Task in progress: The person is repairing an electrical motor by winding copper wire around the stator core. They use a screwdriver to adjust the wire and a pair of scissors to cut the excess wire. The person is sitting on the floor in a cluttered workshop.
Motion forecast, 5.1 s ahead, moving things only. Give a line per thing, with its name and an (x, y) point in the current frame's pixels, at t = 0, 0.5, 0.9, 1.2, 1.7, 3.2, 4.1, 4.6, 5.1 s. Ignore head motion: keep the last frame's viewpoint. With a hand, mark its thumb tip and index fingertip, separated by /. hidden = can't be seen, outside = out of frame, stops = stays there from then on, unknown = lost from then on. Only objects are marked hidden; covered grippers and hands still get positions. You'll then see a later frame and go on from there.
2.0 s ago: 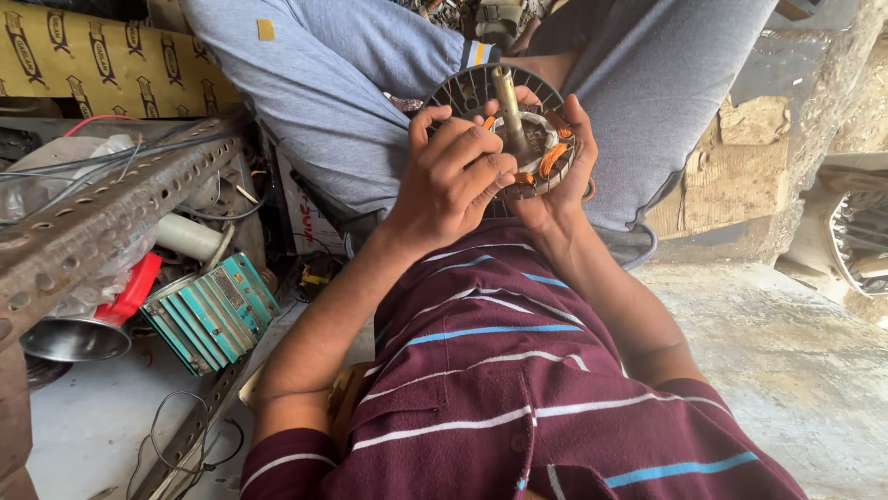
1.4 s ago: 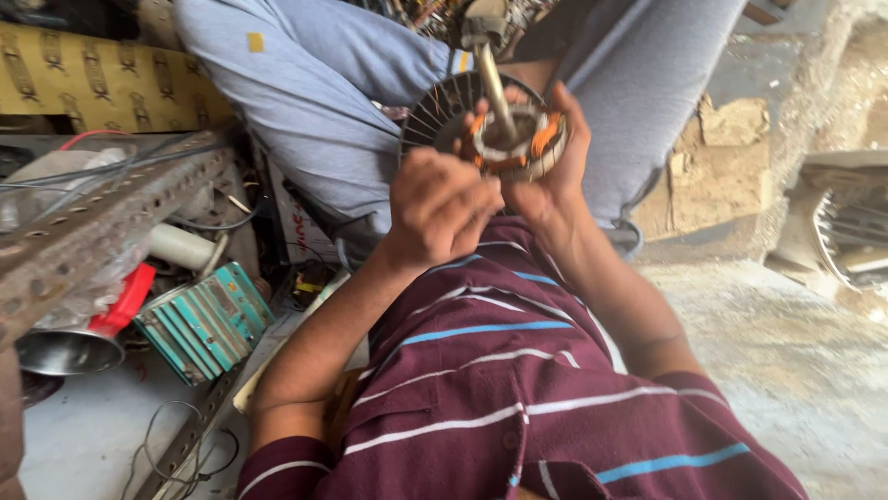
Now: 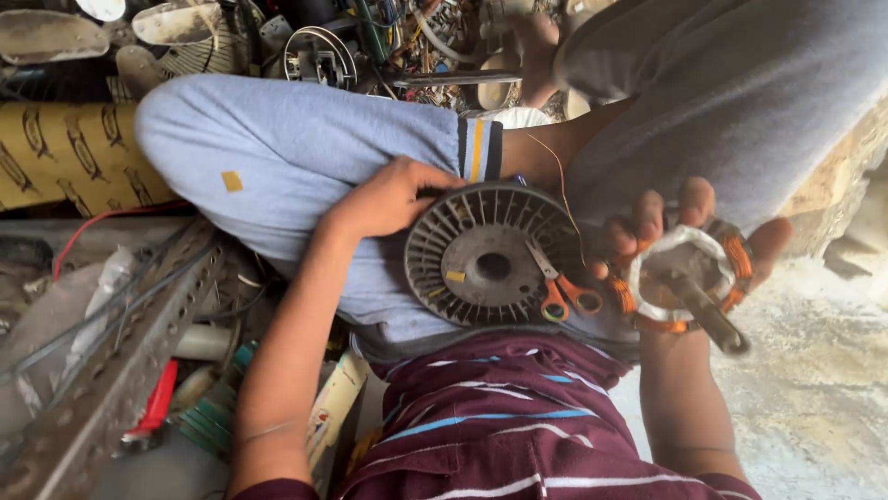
motor stator with copper coils and shaft: (679, 278) (680, 261) (683, 257) (697, 272) (644, 242) (613, 287) (602, 279) (605, 274) (613, 264)
blue-handled screwdriver: hidden (539, 170) (539, 170) (539, 170) (541, 176) (497, 442) outside (543, 480) (523, 498)
left hand: (450, 207)/(469, 186) (458, 215)/(497, 178) (454, 207)/(494, 171) (477, 169)/(503, 154) (499, 163)/(515, 154) (485, 445)/(415, 451) outside (553, 479)/(503, 477) (459, 489)/(452, 461)
right hand: (785, 229)/(694, 228) (799, 230)/(704, 215) (801, 229)/(709, 214) (824, 247)/(731, 230) (768, 209)/(675, 198) (706, 274)/(642, 252) (689, 272)/(633, 259) (686, 263)/(631, 246) (690, 245)/(629, 225)

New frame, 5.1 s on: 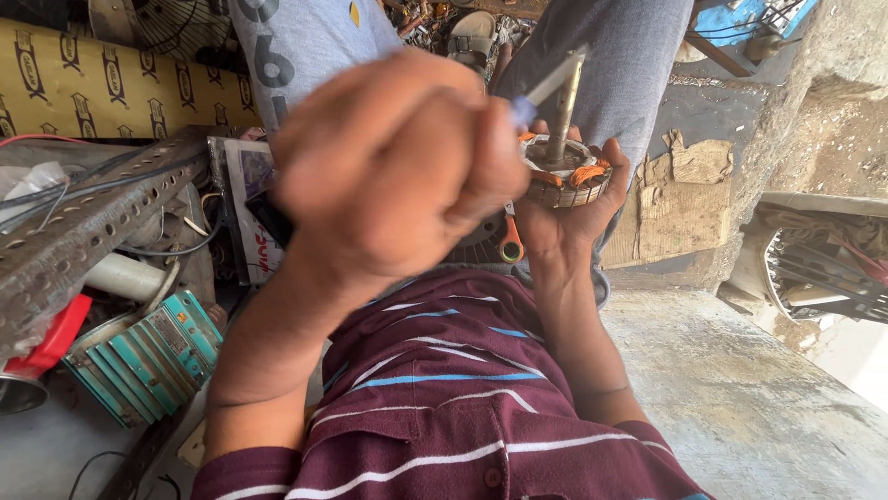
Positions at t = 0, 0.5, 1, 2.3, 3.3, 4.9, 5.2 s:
motor stator with copper coils and shaft: (558, 169) (592, 184) (584, 215) (543, 268) (530, 290) (528, 281) (532, 267)
blue-handled screwdriver: (534, 100) (424, 190) (442, 220) (488, 208) stops
left hand: (472, 113)/(454, 142) (410, 212)/(377, 211) (454, 251)/(419, 242) (456, 289)/(467, 251) (510, 318)/(506, 304) unknown
right hand: (617, 142)/(570, 126) (655, 143)/(606, 125) (614, 169)/(588, 162) (620, 226)/(562, 177) (585, 235)/(507, 193) (582, 225)/(513, 202) (598, 224)/(532, 184)

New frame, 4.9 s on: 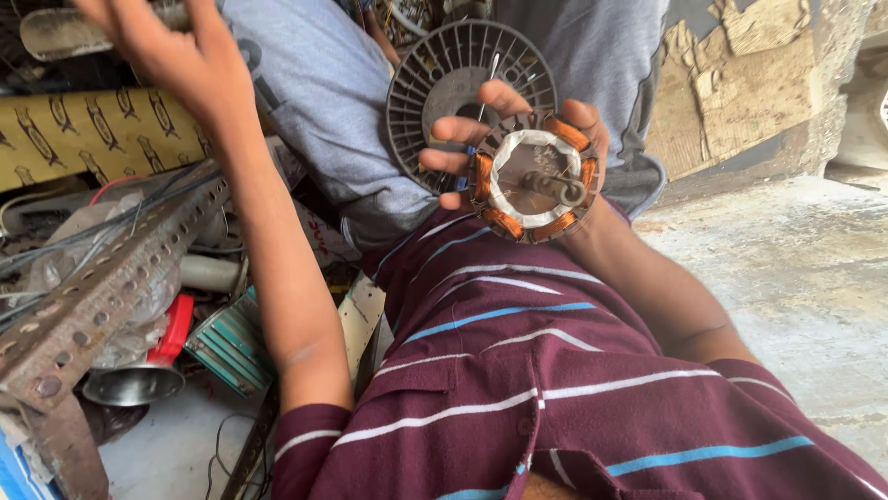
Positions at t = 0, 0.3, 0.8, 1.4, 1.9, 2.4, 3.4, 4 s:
motor stator with copper coils and shaft: (534, 178) (535, 162) (516, 149) (554, 122) (504, 114) (451, 133) (466, 124) (467, 130)
blue-handled screwdriver: (479, 119) (479, 119) (464, 126) (452, 131) (405, 138) (426, 168) hidden (410, 154)
right hand: (577, 101)/(493, 95) (592, 92)/(508, 71) (592, 115)/(533, 51) (622, 76)/(565, 31) (509, 88)/(529, 60) (450, 144)/(458, 93) (498, 135)/(487, 99) outside

